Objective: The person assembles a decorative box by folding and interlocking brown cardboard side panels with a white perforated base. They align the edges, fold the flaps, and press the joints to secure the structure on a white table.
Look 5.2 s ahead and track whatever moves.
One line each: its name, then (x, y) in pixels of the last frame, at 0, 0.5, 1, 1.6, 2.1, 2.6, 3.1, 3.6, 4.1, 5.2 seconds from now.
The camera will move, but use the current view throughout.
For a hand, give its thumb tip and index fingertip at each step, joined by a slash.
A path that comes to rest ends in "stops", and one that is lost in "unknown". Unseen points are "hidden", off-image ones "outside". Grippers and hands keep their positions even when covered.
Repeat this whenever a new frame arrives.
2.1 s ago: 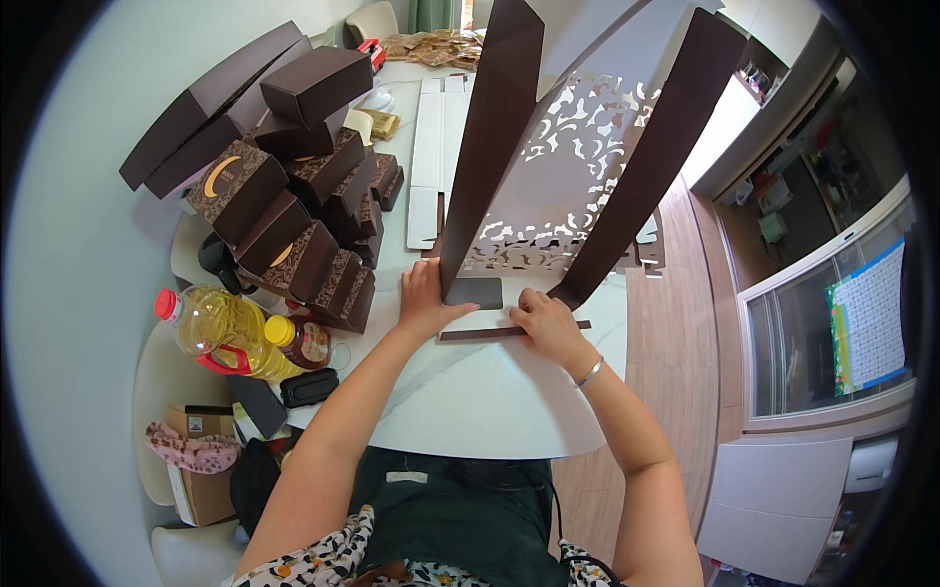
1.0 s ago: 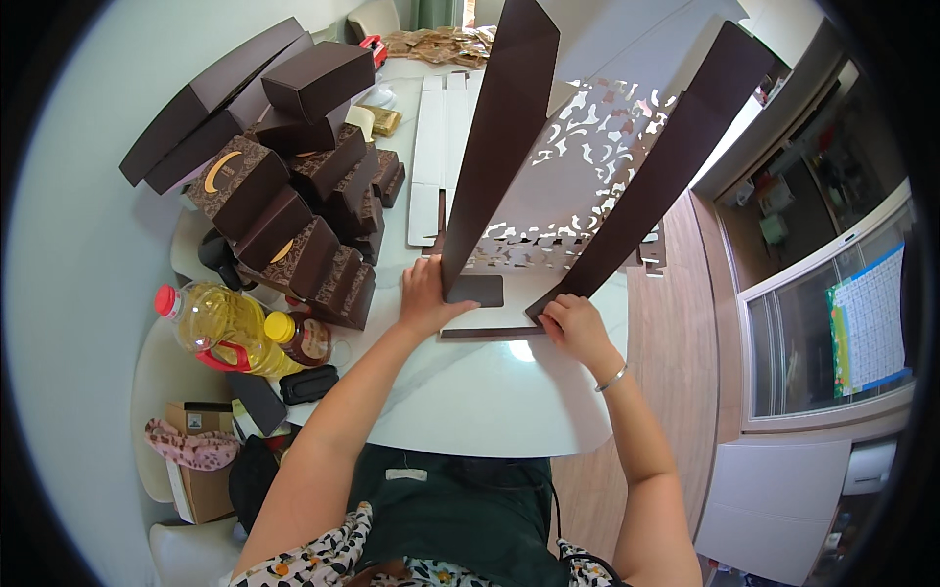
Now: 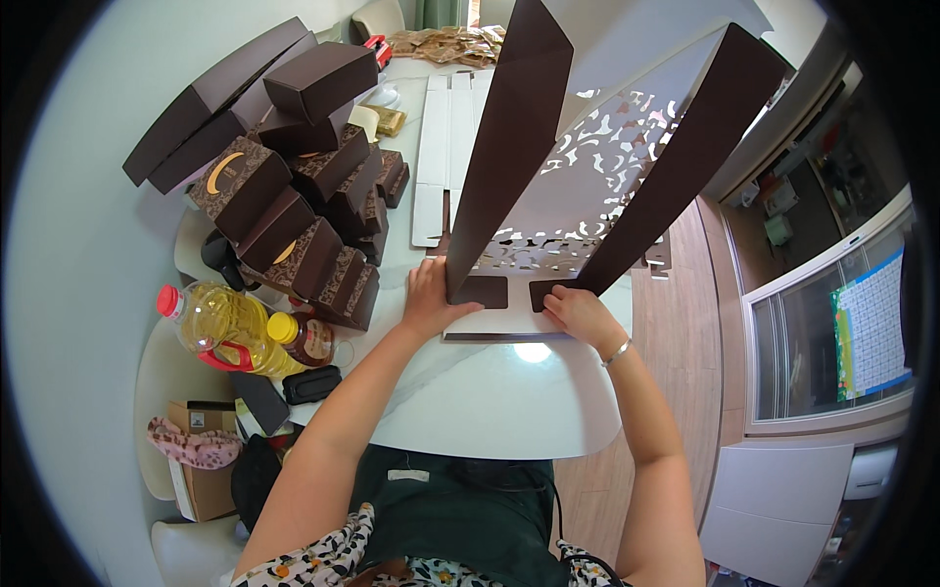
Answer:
left hand: (479, 310)/(452, 260) (477, 309)/(452, 258) (476, 308)/(452, 258) (477, 307)/(452, 258) (479, 306)/(454, 258) (478, 308)/(452, 262) (477, 306)/(451, 263) (478, 306)/(450, 262) (478, 304)/(451, 261) (448, 302)/(452, 262)
right hand: (550, 312)/(556, 310) (548, 306)/(552, 303) (543, 304)/(547, 305) (524, 349)/(506, 297) (524, 329)/(505, 285) (524, 329)/(508, 287) (538, 326)/(531, 305) (543, 331)/(543, 316) (535, 320)/(507, 297) (527, 309)/(511, 296)

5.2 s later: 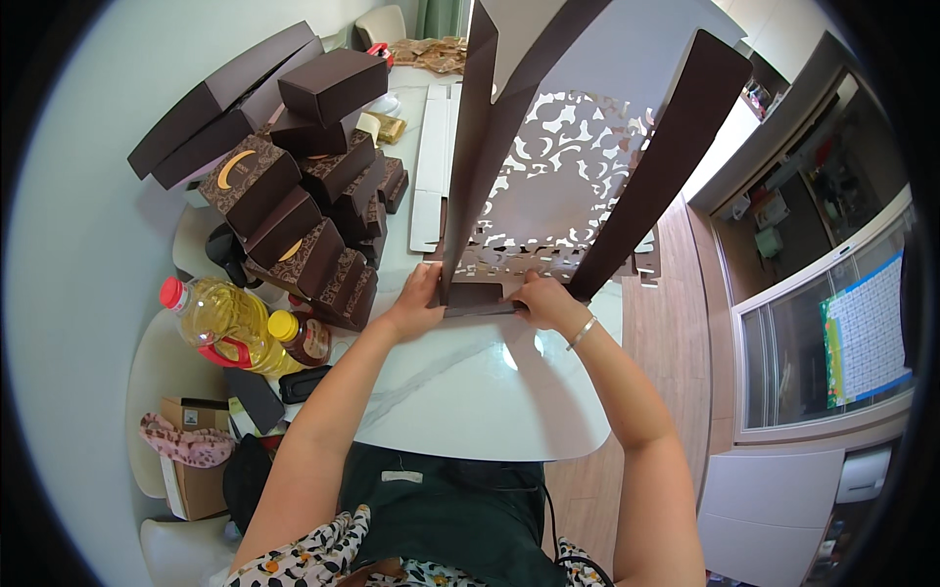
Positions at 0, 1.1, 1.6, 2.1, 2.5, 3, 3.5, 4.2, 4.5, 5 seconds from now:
left hand: (443, 307)/(448, 269) (468, 314)/(446, 264) (465, 309)/(448, 265) (458, 303)/(447, 265) (465, 309)/(446, 264) (467, 309)/(444, 262) (470, 308)/(452, 266) (471, 309)/(450, 265) (469, 307)/(448, 262) (467, 300)/(439, 255)
right hand: (519, 316)/(505, 303) (515, 307)/(520, 287) (519, 309)/(525, 282) (520, 305)/(529, 282) (520, 307)/(526, 276) (552, 303)/(549, 282) (569, 286)/(558, 278) (554, 325)/(549, 305) (536, 334)/(526, 306) (517, 335)/(506, 306)

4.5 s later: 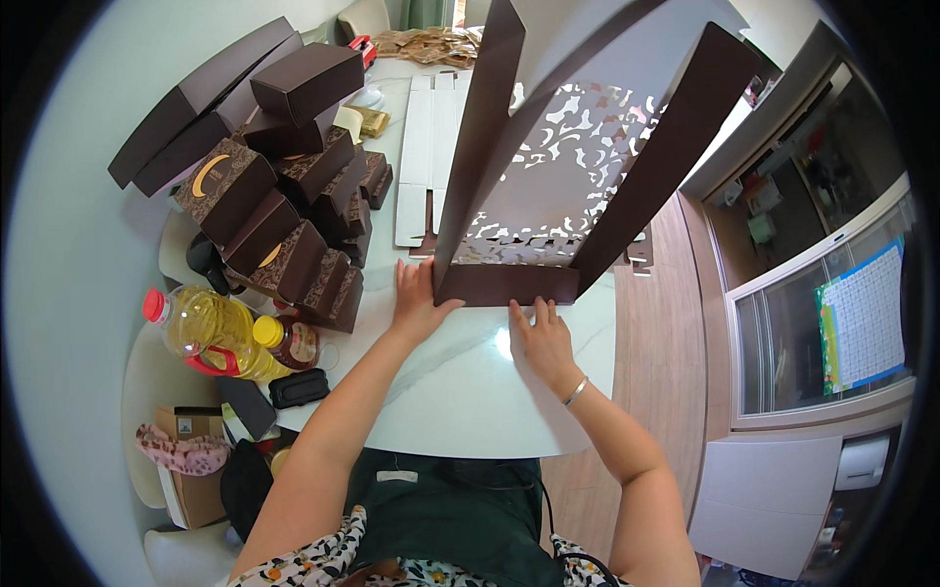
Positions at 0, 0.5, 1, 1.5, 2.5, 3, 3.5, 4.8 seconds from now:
brown cardboard box with white perforated base: (543, 192) (532, 180) stops
left hand: (459, 302)/(436, 257) (458, 295)/(427, 250) (497, 337)/(498, 302) (505, 341)/(496, 304) stops
right hand: (528, 328)/(518, 299) (510, 330)/(497, 300) (512, 333)/(500, 303) (530, 280)/(527, 273) (518, 267)/(520, 270) (523, 266)/(524, 269) (508, 274)/(507, 263) (474, 266)/(475, 260)

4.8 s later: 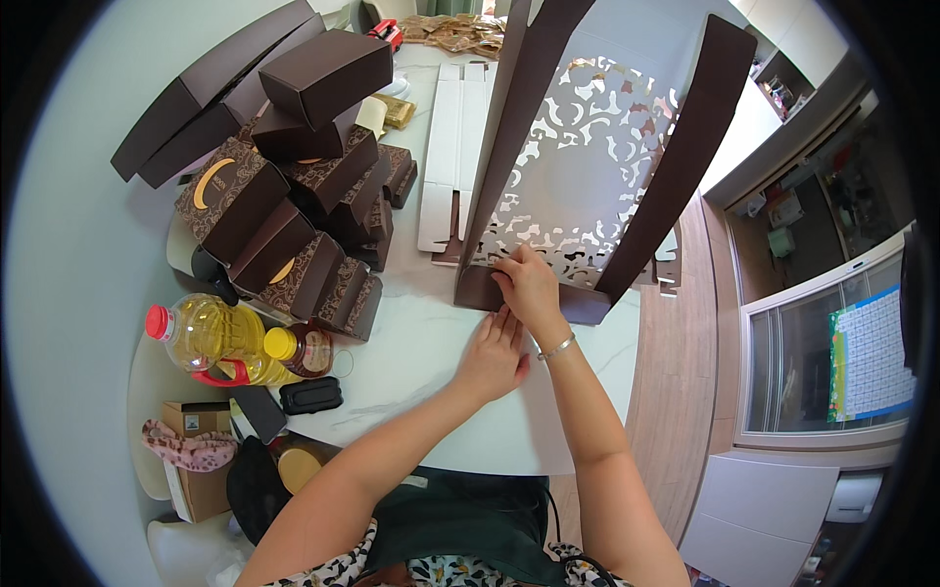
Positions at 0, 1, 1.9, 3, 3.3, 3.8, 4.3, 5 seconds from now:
right hand: (497, 275)/(498, 268) (495, 277)/(497, 272) (478, 277)/(481, 270) (489, 282)/(489, 274) (521, 284)/(510, 274) (528, 278)/(521, 275) (547, 285)/(549, 281) (570, 285)/(563, 277)

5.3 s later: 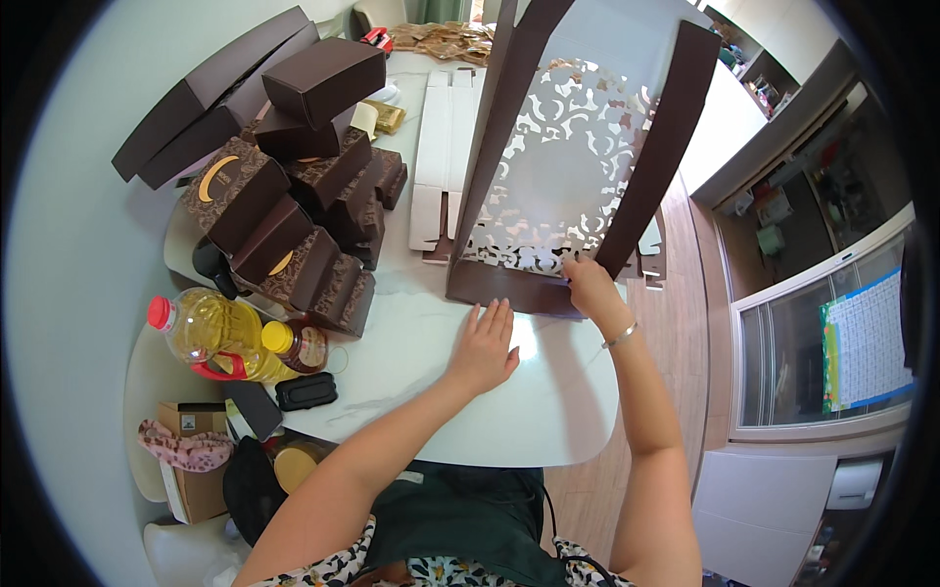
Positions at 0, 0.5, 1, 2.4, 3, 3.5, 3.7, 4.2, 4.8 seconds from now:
brown cardboard box with white perforated base: (555, 176) (553, 177) (525, 235) (516, 269) (515, 275) (513, 276) (513, 278) stops
left hand: (514, 348)/(508, 312) (505, 331)/(519, 305) (505, 357)/(504, 346) (459, 385)/(461, 382) (444, 390)/(442, 390) (437, 390)/(427, 343) (438, 381)/(422, 372) (429, 369)/(415, 360) (419, 364)/(414, 341)
right hand: (573, 283)/(567, 275) (570, 284)/(566, 279) (571, 328)/(562, 328) (575, 385)/(573, 388) (569, 393)/(567, 393) (471, 408)/(466, 391) (454, 403)/(449, 394) (449, 402)/(442, 392) (434, 341)/(439, 323)

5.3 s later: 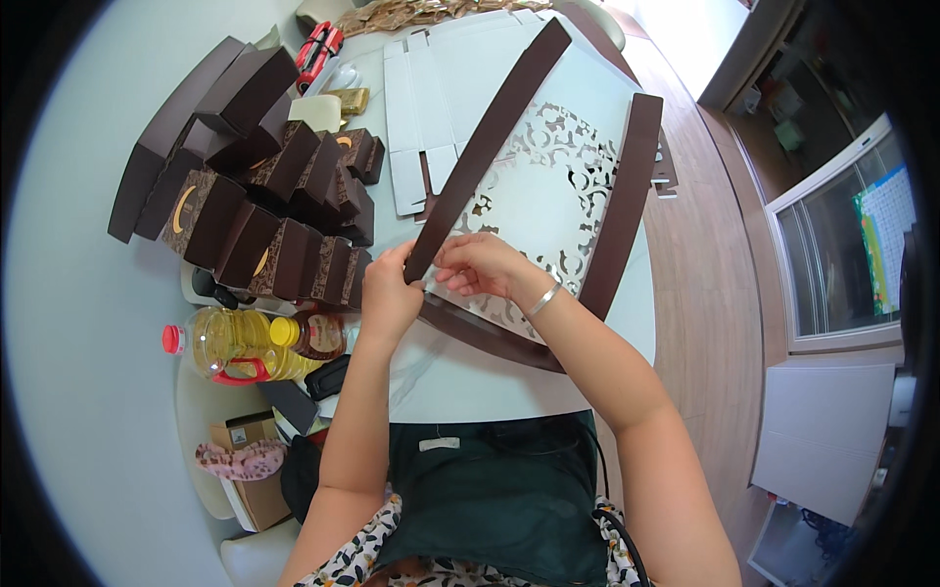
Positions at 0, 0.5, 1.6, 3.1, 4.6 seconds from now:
brown cardboard box with white perforated base: (533, 201) (549, 197) (542, 222) (526, 240) (531, 242)
left hand: (417, 280)/(421, 245) (439, 272)/(442, 252) (433, 296)/(433, 300) (539, 389)/(539, 384) (555, 388)/(563, 380)
right hand: (440, 261)/(436, 262) (441, 269)/(438, 267) (439, 331)/(442, 310) (587, 354)/(579, 347) (577, 355)/(581, 349)

